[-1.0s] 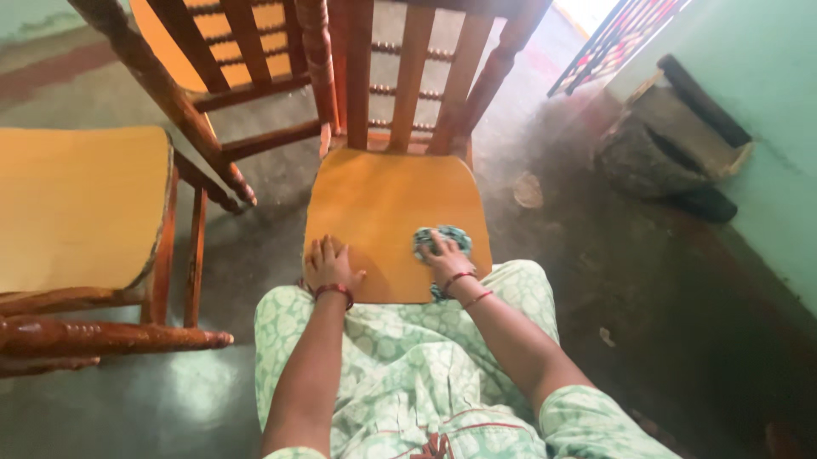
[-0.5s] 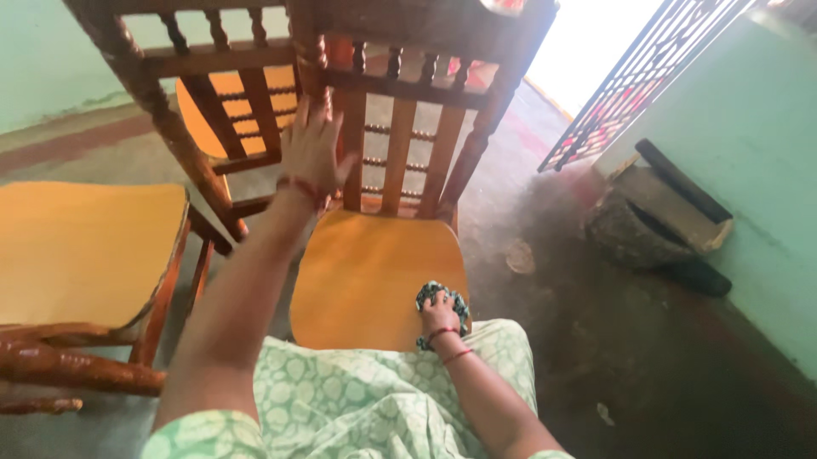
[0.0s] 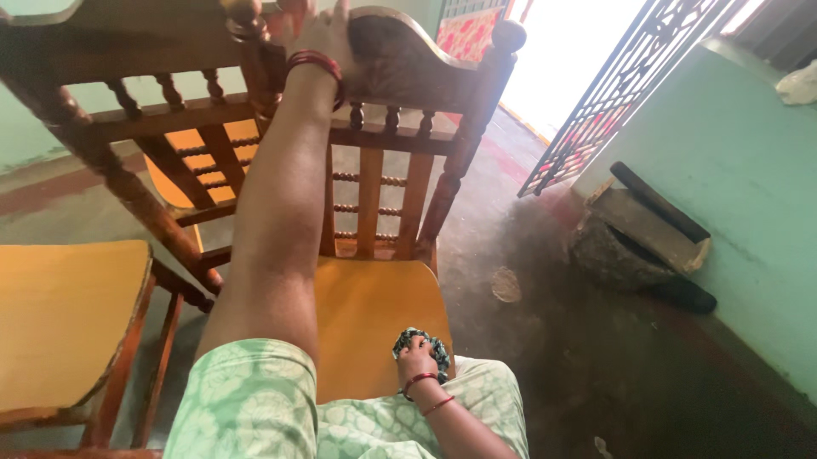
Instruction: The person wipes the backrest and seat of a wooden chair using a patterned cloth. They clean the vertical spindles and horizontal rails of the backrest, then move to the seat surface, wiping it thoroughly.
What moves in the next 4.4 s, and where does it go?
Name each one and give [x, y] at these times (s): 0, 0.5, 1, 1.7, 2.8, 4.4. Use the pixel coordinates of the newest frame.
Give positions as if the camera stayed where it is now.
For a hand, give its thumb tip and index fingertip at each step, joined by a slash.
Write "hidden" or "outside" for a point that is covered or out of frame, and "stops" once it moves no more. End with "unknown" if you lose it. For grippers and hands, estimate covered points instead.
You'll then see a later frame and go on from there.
green patterned cloth: [421, 349] [396, 354] [396, 104] [397, 72] [380, 163] [330, 231]
wooden chair with yellow seat: [368, 275] [360, 283] [359, 293] [362, 299] [345, 296] [343, 290]
left hand: [373, 57]/[341, 3] [344, 54]/[310, 19] [330, 75]/[305, 29] [251, 92]/[258, 53] [250, 65]/[244, 54] [239, 70]/[235, 40]
right hand: [409, 361]/[409, 350] [387, 346]/[385, 333] [386, 136]/[393, 96] [372, 97]/[423, 46] [361, 171]/[381, 154] [333, 249]/[327, 224]

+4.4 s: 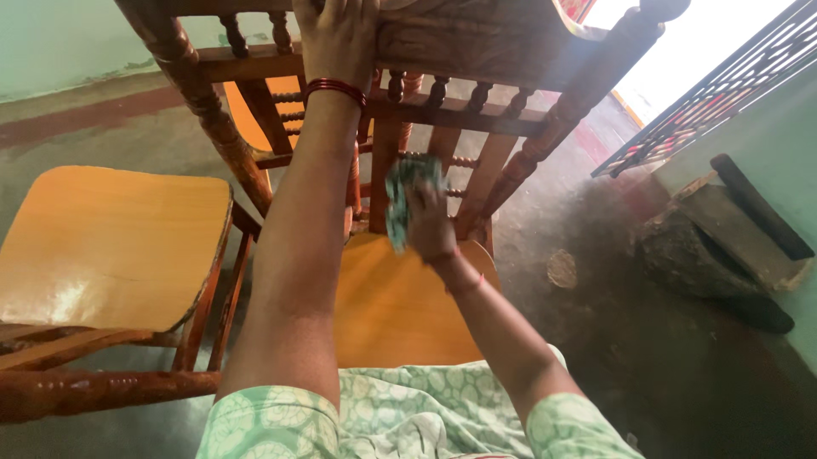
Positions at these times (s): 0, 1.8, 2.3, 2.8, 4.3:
green patterned cloth: [411, 194] [416, 287] [471, 186] [443, 252] [409, 304]
right hand: [411, 212]/[409, 186] [410, 316]/[402, 301] [474, 194]/[490, 166] [434, 274]/[435, 251] [409, 299]/[411, 284]

